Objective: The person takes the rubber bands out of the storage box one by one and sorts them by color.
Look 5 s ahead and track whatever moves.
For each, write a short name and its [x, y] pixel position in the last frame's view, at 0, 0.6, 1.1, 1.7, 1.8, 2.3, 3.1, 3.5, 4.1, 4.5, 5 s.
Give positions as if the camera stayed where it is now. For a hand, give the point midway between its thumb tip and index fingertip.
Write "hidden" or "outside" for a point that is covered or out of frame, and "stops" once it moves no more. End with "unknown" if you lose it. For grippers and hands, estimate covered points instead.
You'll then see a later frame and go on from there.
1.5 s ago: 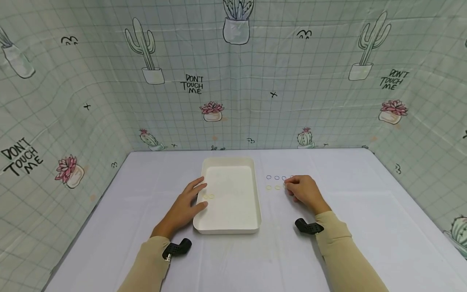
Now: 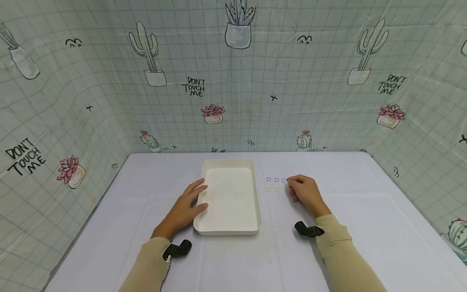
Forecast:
yellow rubber band: [211, 198] [211, 198] [211, 198] [211, 198] [211, 198] [211, 198] [211, 198] [211, 198] [212, 197] [215, 192] [228, 181]
right hand: [289, 181] [272, 177] [254, 169] [236, 172] [234, 171] [225, 178] [217, 188] [214, 193] [216, 195] [218, 188] [231, 176]

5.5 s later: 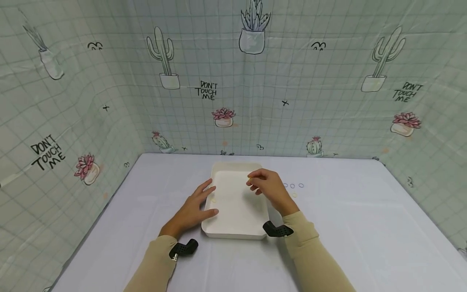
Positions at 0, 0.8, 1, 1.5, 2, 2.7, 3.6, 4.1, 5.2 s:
yellow rubber band: [248, 180] [276, 185] [280, 186] [291, 185] [301, 186] [303, 193] stops
right hand: [251, 178] [278, 182] [282, 183] [293, 182] [303, 182] [304, 189] [302, 190] [304, 191] [308, 187]

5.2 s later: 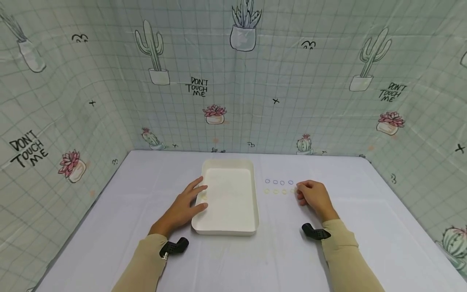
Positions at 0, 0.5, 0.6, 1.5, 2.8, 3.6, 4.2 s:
right hand: [298, 184] [297, 181] [295, 180] [269, 178] [228, 179] [214, 189] [209, 195]

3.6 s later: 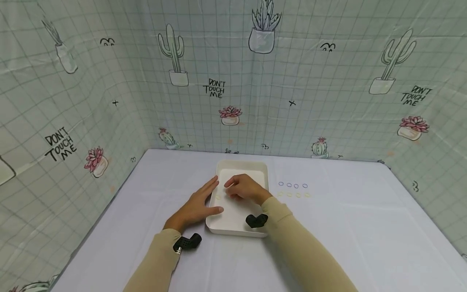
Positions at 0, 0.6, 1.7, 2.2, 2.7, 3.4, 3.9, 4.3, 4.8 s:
yellow rubber band: [218, 195] [218, 195] [219, 195] [219, 195] [220, 196] [233, 185] [250, 179] [265, 180] [283, 183]
right hand: [228, 189] [223, 195] [222, 196] [222, 195] [222, 197] [235, 183] [252, 179] [267, 179] [284, 182]

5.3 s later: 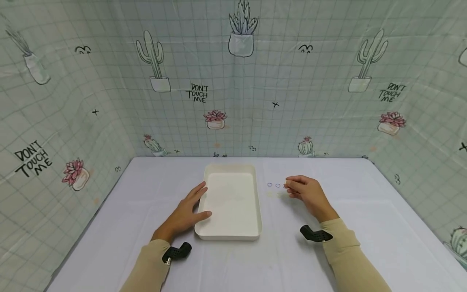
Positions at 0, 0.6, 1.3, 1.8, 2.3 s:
yellow rubber band: [285, 182] [296, 186] [304, 192] stops
right hand: [287, 179] [298, 182] [305, 187] stops

